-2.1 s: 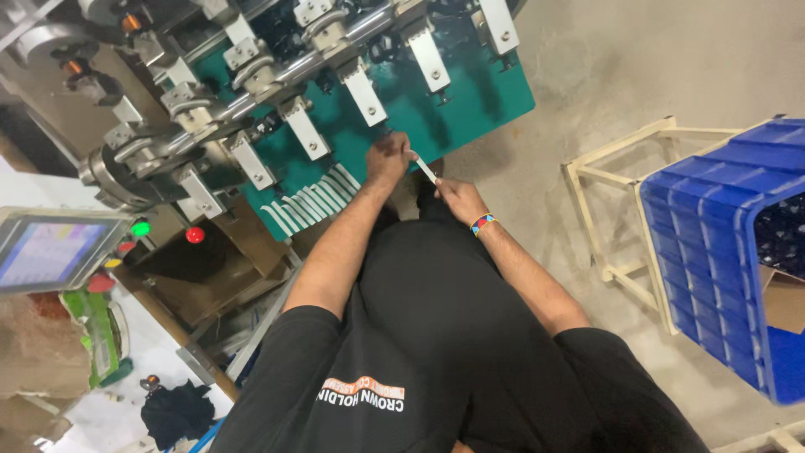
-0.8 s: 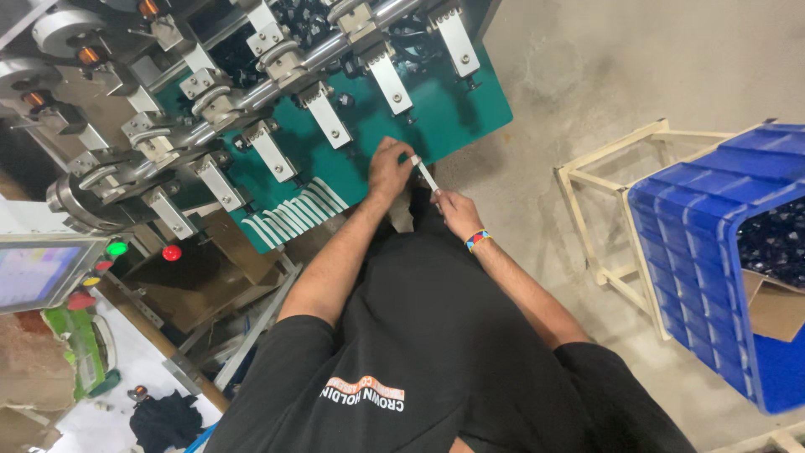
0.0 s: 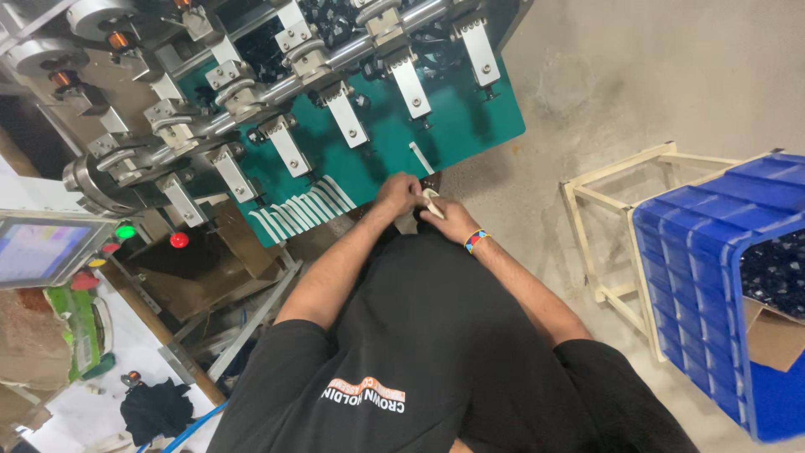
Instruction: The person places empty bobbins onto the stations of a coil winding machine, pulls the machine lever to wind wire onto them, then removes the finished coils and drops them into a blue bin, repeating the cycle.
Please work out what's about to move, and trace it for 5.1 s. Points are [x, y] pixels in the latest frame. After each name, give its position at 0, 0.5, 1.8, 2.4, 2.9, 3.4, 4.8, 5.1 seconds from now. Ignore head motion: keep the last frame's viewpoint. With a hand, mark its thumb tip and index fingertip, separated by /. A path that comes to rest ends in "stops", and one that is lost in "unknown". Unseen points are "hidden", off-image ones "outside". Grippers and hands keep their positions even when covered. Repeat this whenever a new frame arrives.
roll of masking tape: [433, 204] [429, 197] [451, 112] [442, 120] [442, 120] [442, 120] [423, 198] [424, 215]
rotating spindle bar with red-knobbed lever: [283, 91] [283, 91] [283, 91] [320, 68] hidden hidden [285, 87] [285, 87]
short locking lever with red knob: [179, 239] [179, 239] [179, 239] [155, 227] [163, 225] [162, 224] [179, 238] [179, 238]
left hand: [442, 198]/[428, 186] [420, 147]/[401, 126] [244, 220]/[251, 215] [133, 189]/[178, 199] [155, 200]/[183, 206] [144, 199]/[181, 194] [426, 196]/[412, 187] [408, 167]/[396, 163]
right hand: [404, 205]/[410, 191] [406, 180]/[422, 199] [433, 147]/[427, 128] outside unknown

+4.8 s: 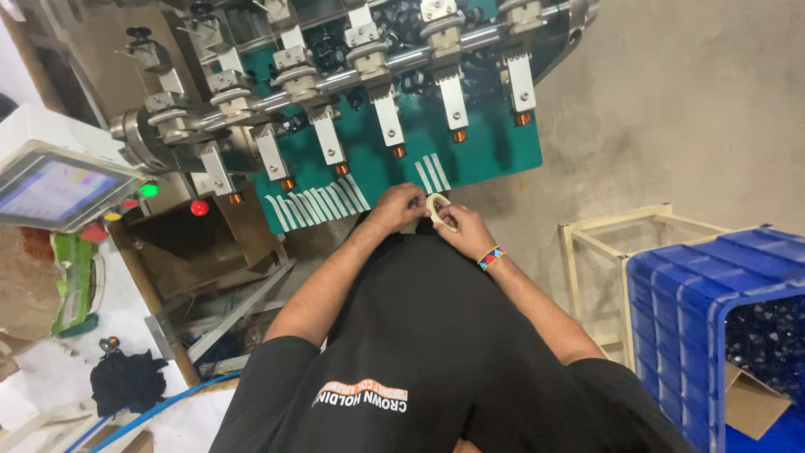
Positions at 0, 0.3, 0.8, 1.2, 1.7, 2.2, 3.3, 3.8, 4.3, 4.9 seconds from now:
roll of masking tape: [439, 210] [436, 227] [424, 210] [417, 220] [425, 234] [409, 222] [401, 224] [396, 219] [400, 233] [396, 226]
strip of white tape: hidden [422, 204] [415, 180] stops
strip of white tape: hidden hidden hidden [409, 201] [405, 183] stops
strip of white tape: hidden hidden hidden hidden hidden [402, 201] [396, 184] stops
strip of white tape: hidden hidden hidden hidden hidden hidden [396, 213] [388, 187] stops
left hand: [442, 209]/[430, 198] [429, 179]/[419, 173] [419, 165]/[407, 142] [413, 168]/[407, 162] [408, 163]/[393, 135] [402, 160]/[396, 152] [400, 201]/[391, 194] [389, 169]/[377, 146] [395, 203]/[379, 197] [387, 199]/[383, 193]
right hand: [426, 219]/[431, 208] [425, 203]/[418, 221] [404, 195]/[412, 208] [403, 196]/[396, 211] [402, 226]/[414, 231] [398, 200]/[387, 219] [387, 212]/[382, 223] [381, 200]/[385, 225] [379, 235]/[386, 231] [380, 224]/[383, 231]

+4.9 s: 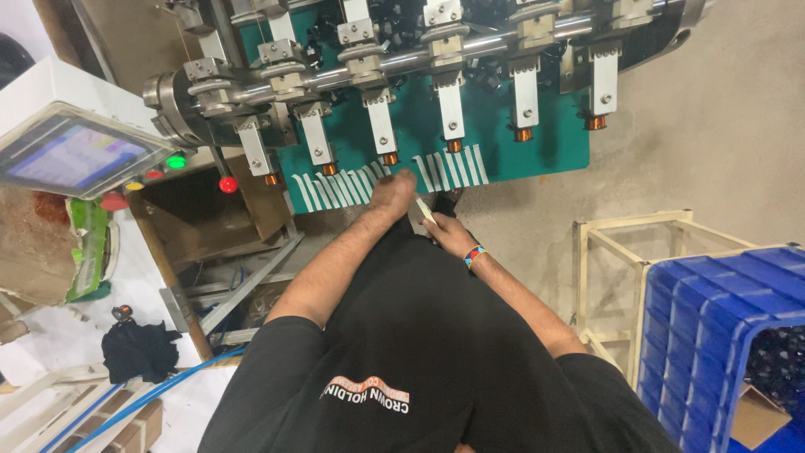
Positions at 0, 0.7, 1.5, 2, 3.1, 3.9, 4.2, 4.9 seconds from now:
roll of masking tape: [429, 216] [450, 208] [340, 121] stops
strip of white tape: [421, 205] [418, 177] hidden hidden hidden hidden hidden hidden
left hand: [421, 187]/[417, 181] [393, 201]/[382, 186] [355, 272]/[353, 279] [350, 240]/[349, 237] [586, 7]/[576, 6] outside outside outside
right hand: [413, 214]/[413, 220] [422, 221]/[425, 211] [448, 90]/[445, 80] [527, 49]/[544, 23] outside outside outside [680, 4]/outside

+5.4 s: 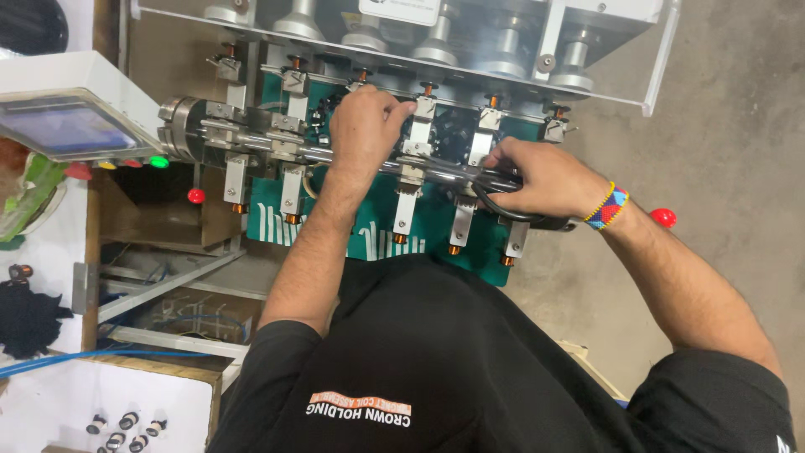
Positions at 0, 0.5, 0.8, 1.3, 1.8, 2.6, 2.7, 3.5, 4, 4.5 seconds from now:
black-handled scissors: [484, 184] [494, 185] [477, 183] [408, 163] [425, 176] [386, 161] [377, 161] [344, 185] [477, 237] hidden
left hand: [417, 108]/[400, 114] [444, 129]/[431, 132] [414, 115]/[397, 120] [369, 114]/[358, 118] [376, 104]/[363, 110] [349, 117]/[341, 121] [339, 115]/[327, 120] [284, 100]/[279, 106] [289, 104]/[275, 106] [453, 251]/[466, 229]
right hand: [491, 200]/[494, 164] [508, 200]/[507, 167] [482, 215]/[491, 170] [421, 175]/[424, 147] [430, 203]/[433, 161] [395, 178]/[396, 143] [385, 182]/[386, 143] [357, 208]/[355, 177] [472, 239]/[484, 229] [460, 205]/[471, 193]

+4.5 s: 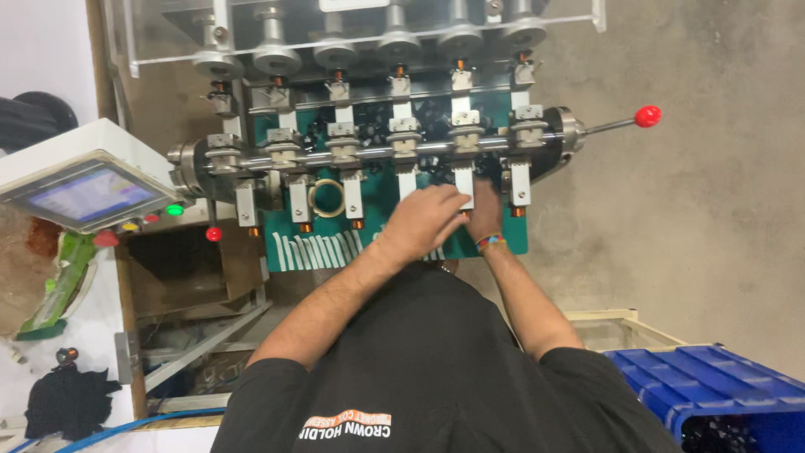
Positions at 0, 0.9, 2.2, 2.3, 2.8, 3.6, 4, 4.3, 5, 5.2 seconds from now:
copper coil on black bobbin: [518, 211] [518, 211] [374, 248] [374, 246] [381, 231] [397, 253] [408, 250] [371, 249] [383, 266] [384, 265]
strip of white tape: hidden hidden [435, 245] [435, 245] [435, 245] [412, 265] [419, 277] [388, 258] stops
left hand: [460, 218]/[466, 194] [501, 211]/[500, 221] [373, 259]/[373, 242] [372, 257]/[373, 242] [376, 237]/[376, 226] [401, 264]/[383, 236] [404, 265]/[403, 240] [379, 263]/[376, 241] [376, 270]/[387, 253] [374, 269]/[389, 254]
right hand: [458, 187]/[465, 174] [516, 229]/[513, 214] [391, 276]/[384, 291] [382, 284]/[375, 295] [394, 287]/[391, 295] [424, 258]/[421, 253] [411, 254]/[407, 237] [399, 276]/[399, 282] [398, 264]/[397, 260] [398, 261]/[399, 250]

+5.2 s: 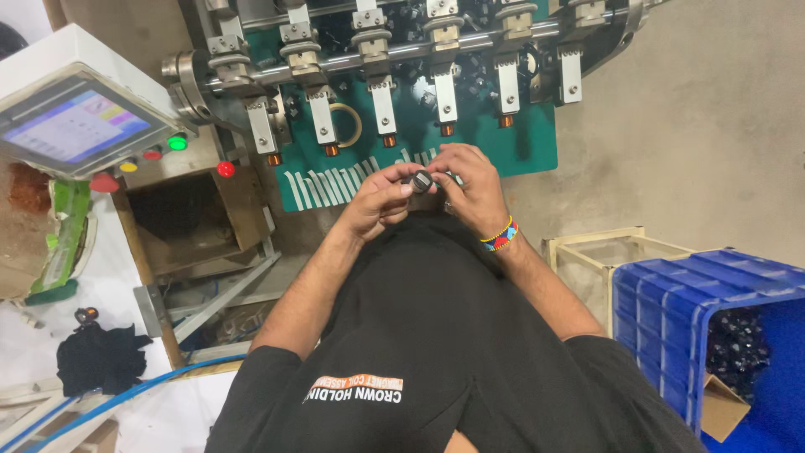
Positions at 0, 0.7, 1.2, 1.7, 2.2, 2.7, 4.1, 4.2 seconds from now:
copper coil on black bobbin: [423, 181] [474, 172] [514, 160] [516, 147] [519, 132] stops
copper coil on black bobbin: [506, 121] [506, 121] [506, 121] [506, 121] [480, 163] [427, 170] [430, 172] [439, 166]
strip of white tape: [451, 162] [451, 162] [451, 162] [451, 162] [451, 162] [451, 162] [442, 200] [448, 190]
left hand: [408, 189]/[422, 173] [471, 191]/[462, 143] [495, 132]/[510, 99] [472, 131]/[471, 135] [467, 178]/[470, 150] [427, 182]/[430, 156] [432, 191]/[413, 153] [437, 189]/[428, 146]
right hand: [437, 176]/[438, 164] [491, 176]/[481, 160] [510, 160]/[511, 153] [506, 148]/[506, 129] [482, 146]/[478, 177] [448, 162]/[448, 192] [452, 187]/[449, 177] [449, 177]/[444, 162]

